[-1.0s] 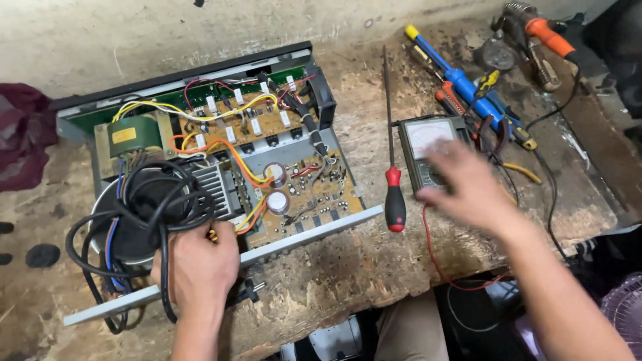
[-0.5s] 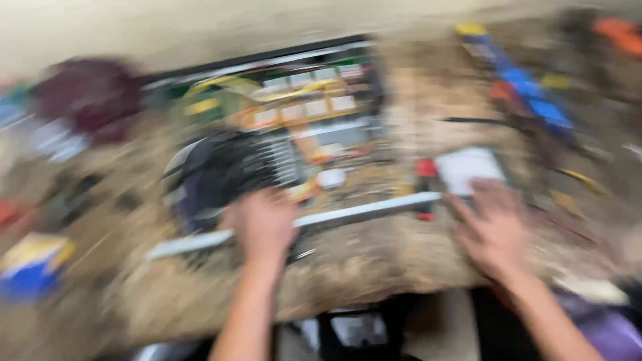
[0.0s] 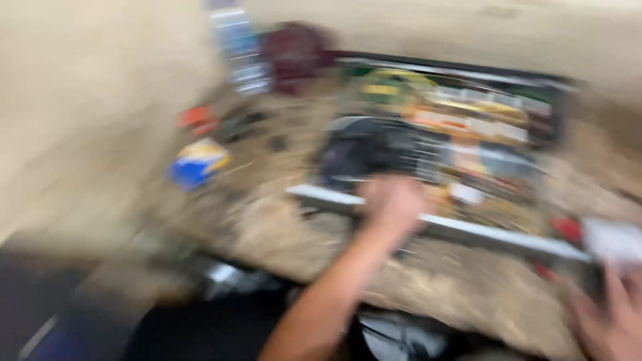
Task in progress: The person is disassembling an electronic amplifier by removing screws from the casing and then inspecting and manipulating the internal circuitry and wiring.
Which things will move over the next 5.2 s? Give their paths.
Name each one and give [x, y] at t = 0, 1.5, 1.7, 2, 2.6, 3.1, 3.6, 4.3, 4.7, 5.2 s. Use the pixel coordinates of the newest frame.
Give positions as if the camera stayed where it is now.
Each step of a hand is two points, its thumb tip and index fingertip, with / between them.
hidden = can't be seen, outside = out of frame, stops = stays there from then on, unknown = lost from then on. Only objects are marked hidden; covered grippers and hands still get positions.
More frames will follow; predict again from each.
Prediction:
small screwdriver with yellowish handle: hidden hidden [577, 285] [468, 218] [458, 220] [463, 214] [472, 220] [469, 224] [565, 288] outside
left hand: [417, 202]/[411, 204] [412, 190]/[407, 194] [408, 188]/[408, 193] [412, 182]/[408, 197] [411, 182]/[407, 193] [410, 181]/[409, 195] [410, 182]/[404, 187] [403, 178]/[400, 186] [403, 174]/[396, 183] [396, 182]/[393, 185]

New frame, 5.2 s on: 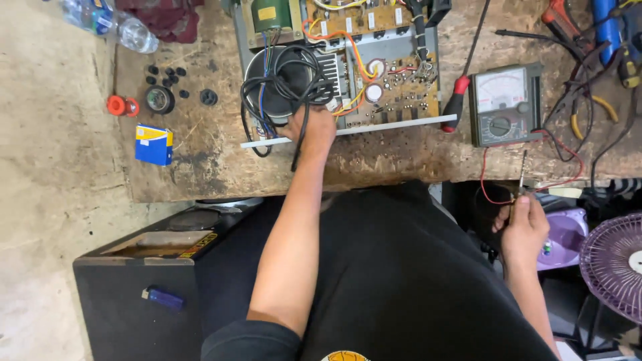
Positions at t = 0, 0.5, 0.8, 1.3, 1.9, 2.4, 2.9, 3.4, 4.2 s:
small screwdriver with yellowish handle: [520, 191] [503, 166] [518, 143] [540, 82] [547, 80] stops
left hand: [320, 108]/[320, 109] [398, 109]/[398, 105] [348, 70]/[348, 58] [259, 101]/[230, 94] [261, 94]/[236, 79] [263, 89]/[237, 74] [265, 84]/[238, 71] stops
right hand: [523, 196]/[511, 211] [510, 172]/[500, 186] [521, 154]/[517, 150] [521, 108]/[549, 80] [500, 100]/[523, 79] [501, 95]/[523, 75] stops

